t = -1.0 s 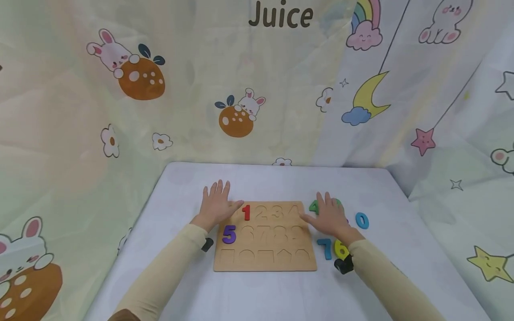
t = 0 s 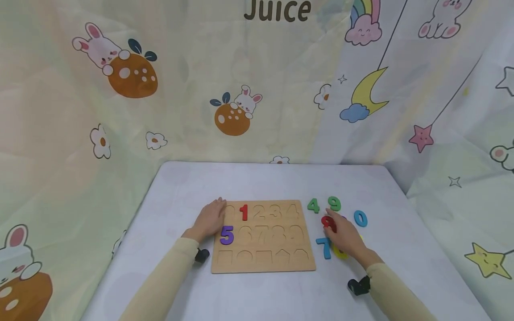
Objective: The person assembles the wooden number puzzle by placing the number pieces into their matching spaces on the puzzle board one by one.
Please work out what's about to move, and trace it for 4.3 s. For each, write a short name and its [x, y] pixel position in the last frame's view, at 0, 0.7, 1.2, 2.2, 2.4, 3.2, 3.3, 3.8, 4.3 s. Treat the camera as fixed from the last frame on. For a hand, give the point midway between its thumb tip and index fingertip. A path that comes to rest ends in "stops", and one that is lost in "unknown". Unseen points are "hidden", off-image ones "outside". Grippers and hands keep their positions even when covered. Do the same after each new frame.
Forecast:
red number 8 piece: [328, 224] [328, 224] [322, 222] [286, 228] [280, 229] stops
left hand: [226, 206] [221, 212] [221, 213] [221, 219] stops
right hand: [328, 221] [331, 225] [323, 223] [288, 227] [282, 228] [280, 229] stops

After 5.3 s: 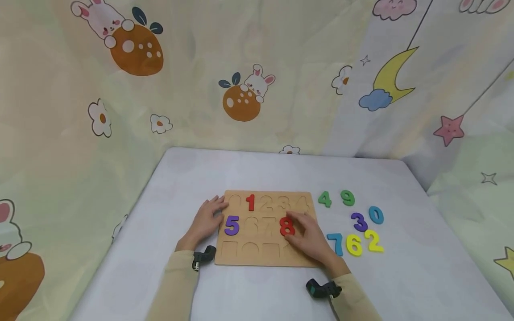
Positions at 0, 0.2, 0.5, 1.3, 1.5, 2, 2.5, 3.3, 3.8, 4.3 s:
green number 4 piece: [324, 199] [324, 199] [324, 199] [324, 199] [325, 201] [326, 201] [326, 203] [324, 204] [315, 205] [306, 208]
right hand: [288, 225] [290, 222] [303, 213] [328, 200] [330, 200] [331, 201] [329, 202] [329, 203] [320, 205] [312, 207]

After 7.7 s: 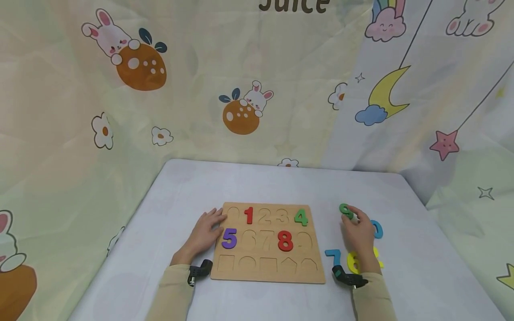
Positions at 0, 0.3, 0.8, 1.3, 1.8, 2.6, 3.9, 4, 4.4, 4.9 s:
green number 9 piece: [346, 211] [346, 211] [346, 212] [347, 211] [345, 213] [343, 213] [313, 223] [312, 224] [307, 228] [305, 229]
right hand: [351, 212] [354, 214] [352, 213] [352, 211] [350, 212] [348, 211] [315, 221] [313, 222] [308, 224] [306, 227]

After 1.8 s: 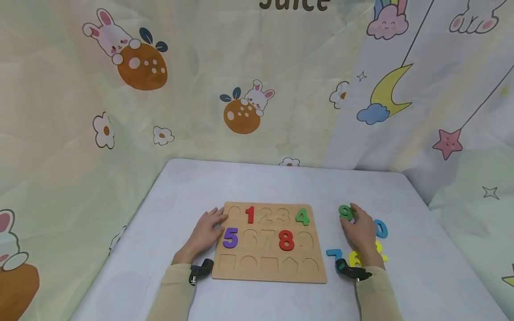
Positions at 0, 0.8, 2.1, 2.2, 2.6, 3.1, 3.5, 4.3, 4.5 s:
green number 9 piece: [346, 212] [345, 213] [315, 223] [313, 224] [308, 227] [306, 228] stops
right hand: [352, 212] [349, 211] [316, 221] [314, 221] [309, 224] [307, 226] [304, 227] stops

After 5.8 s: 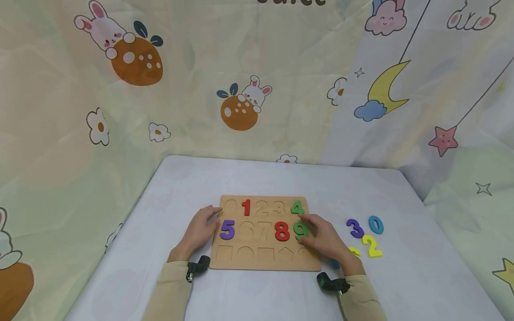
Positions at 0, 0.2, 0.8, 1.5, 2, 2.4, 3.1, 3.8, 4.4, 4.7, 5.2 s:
purple number 3 piece: [355, 228] [355, 228] [355, 228] [355, 228] [355, 228] [355, 228] [354, 226] [347, 225] [344, 225] [338, 221] [321, 219]
right hand: [302, 229] [302, 229] [302, 228] [333, 217] [348, 214] [357, 215] [351, 227] [345, 226] [346, 227] [341, 222] [323, 219]

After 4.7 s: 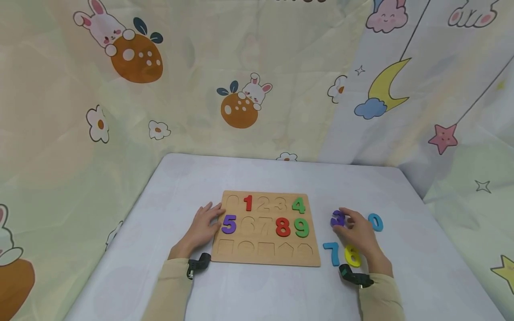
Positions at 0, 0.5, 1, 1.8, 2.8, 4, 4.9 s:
purple number 3 piece: [338, 218] [321, 216] [309, 217] [294, 212] [284, 207] [280, 205] [280, 206]
right hand: [341, 219] [323, 217] [310, 219] [294, 215] [284, 209] [281, 206] [288, 208]

